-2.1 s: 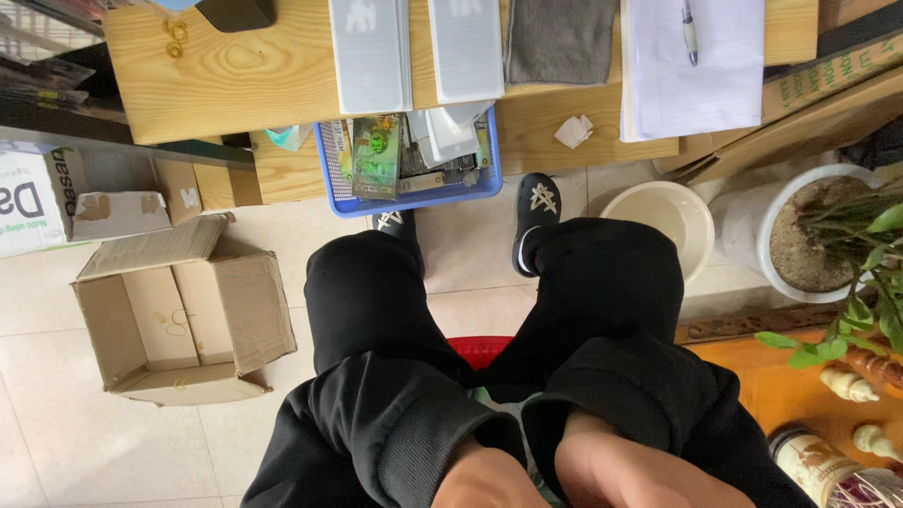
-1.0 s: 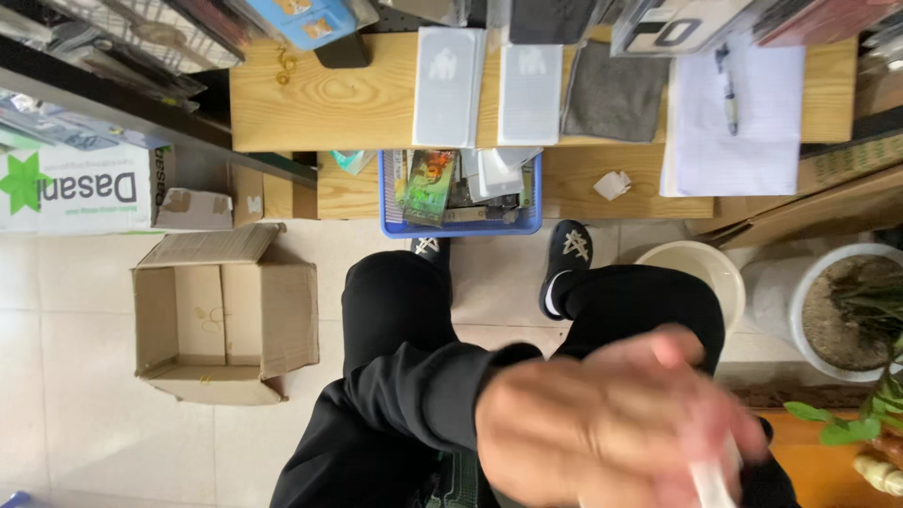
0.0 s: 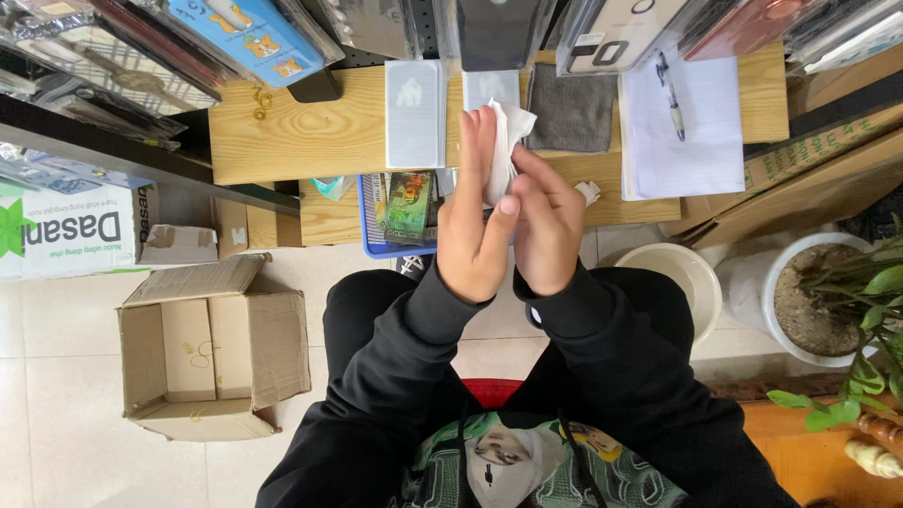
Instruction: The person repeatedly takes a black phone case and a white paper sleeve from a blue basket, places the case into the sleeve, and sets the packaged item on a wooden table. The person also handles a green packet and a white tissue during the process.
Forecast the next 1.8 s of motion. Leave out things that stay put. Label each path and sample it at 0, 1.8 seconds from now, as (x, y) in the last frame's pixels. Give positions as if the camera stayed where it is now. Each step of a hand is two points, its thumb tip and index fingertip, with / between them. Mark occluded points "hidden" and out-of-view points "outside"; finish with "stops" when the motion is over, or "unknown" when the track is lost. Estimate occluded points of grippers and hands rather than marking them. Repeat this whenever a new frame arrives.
left hand: (508, 198)/(468, 124) outside
right hand: (520, 186)/(517, 158) (552, 135)/(519, 157)

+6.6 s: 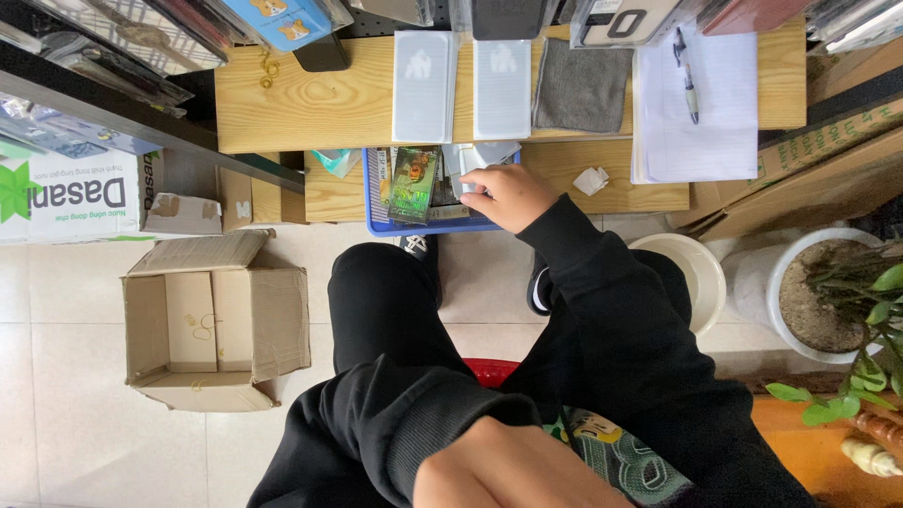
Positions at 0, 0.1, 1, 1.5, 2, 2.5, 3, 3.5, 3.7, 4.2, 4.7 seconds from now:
white tissue: hidden hidden (599, 178) (617, 198) stops
white paper sleeve: (420, 87) (420, 87) (420, 88) (416, 97) (493, 134) (462, 161) (465, 163) (516, 236) (537, 254) (529, 265) (488, 290)
black screen protector with gorilla logo: hidden hidden hidden hidden hidden (465, 157) (461, 86) (533, 146) (556, 161) (592, 133) (496, 215)
right hand: (466, 203)/(464, 187) (466, 192)/(460, 181) (547, 180)/(579, 184) (484, 184)/(483, 183) (492, 155)/(488, 150) (475, 201)/(466, 196) (468, 208)/(475, 218) (594, 163)/(529, 113) (613, 162)/(530, 117) (679, 79)/(622, 44) (545, 151)/(502, 129)

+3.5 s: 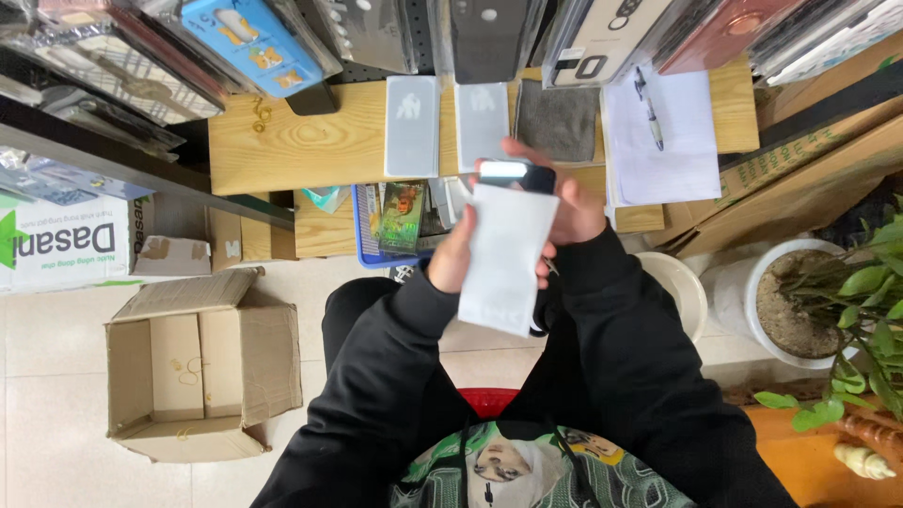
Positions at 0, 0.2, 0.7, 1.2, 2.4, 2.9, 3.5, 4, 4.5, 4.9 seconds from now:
white paper sleeve: (506, 260) (527, 276) (520, 287) (483, 313) (416, 283) (435, 318) (419, 304) (434, 316) (461, 207) (455, 199)
black screen protector with gorilla logo: (516, 176) (538, 189) (569, 163) (486, 241) (424, 202) (466, 245) (432, 223) (460, 239) (481, 262) (477, 259)
left hand: (463, 212)/(548, 233) (483, 225)/(567, 240) (499, 234)/(575, 253) (447, 193)/(519, 204) (368, 166)/(440, 155) (425, 193)/(490, 192) (384, 179)/(451, 176) (414, 195)/(464, 182) (467, 216)/(504, 206) (453, 215)/(494, 198)
right hand: (573, 190)/(511, 148) (590, 188)/(512, 151) (642, 113)/(590, 85) (528, 180)/(487, 162) (445, 332)/(413, 285) (481, 294)/(448, 244) (458, 329)/(427, 274) (459, 300)/(429, 254) (508, 258)/(494, 187) (497, 254)/(485, 190)

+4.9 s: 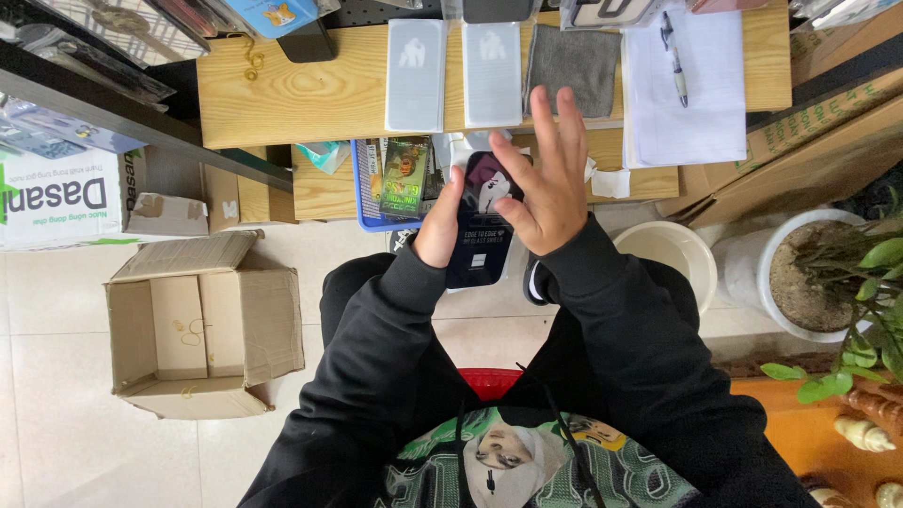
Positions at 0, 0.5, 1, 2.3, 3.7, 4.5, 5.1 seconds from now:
white paper sleeve: (461, 152) (513, 260) (484, 221) (439, 229) (474, 208) (468, 202) (466, 205)
black screen protector with gorilla logo: (483, 222) (476, 211) (434, 184) (415, 165) (492, 212) (532, 195) (551, 184)
left hand: (459, 172)/(502, 155) (438, 158)/(479, 158) (386, 142)/(457, 128) (348, 137)/(377, 102) (512, 199)/(499, 128) (470, 188)/(483, 132) (475, 180)/(498, 143)
right hand: (505, 214)/(495, 144) (512, 213)/(511, 127) (487, 254)/(461, 180) (495, 274)/(457, 217) (529, 209)/(496, 152) (584, 160)/(509, 113) (622, 135)/(528, 115)

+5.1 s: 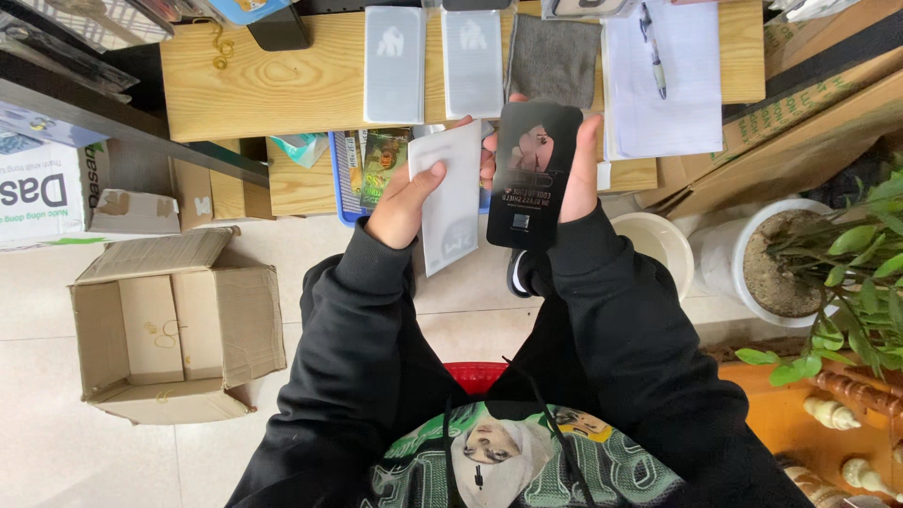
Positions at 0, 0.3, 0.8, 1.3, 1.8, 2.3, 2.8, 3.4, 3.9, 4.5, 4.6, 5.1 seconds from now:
white paper sleeve: (447, 198) (454, 198) (448, 196) (453, 196) (459, 197) (455, 197) (448, 189) (484, 171) (471, 270) stops
black screen protector with gorilla logo: (533, 175) (530, 173) (530, 178) (528, 179) (525, 174) (522, 176) (530, 182) (498, 160) (476, 185) stops
left hand: (457, 171)/(479, 134) (468, 162)/(489, 157) (455, 158)/(478, 165) (456, 158)/(480, 165) (471, 168)/(490, 136) (466, 167)/(488, 135) (452, 155)/(481, 132) (513, 200)/(497, 140) (432, 151)/(513, 169) (429, 172)/(506, 178) (428, 170)/(508, 179) (426, 155)/(513, 168)
right hand: (603, 125)/(509, 105) (596, 118)/(495, 129) (605, 127)/(494, 143) (603, 135)/(492, 150) (585, 128)/(500, 113) (589, 130)/(502, 108) (598, 126)/(493, 135) (499, 167)/(507, 115) (519, 152)/(514, 121) (517, 167)/(508, 136) (513, 168)/(503, 137) (514, 154)/(500, 136)

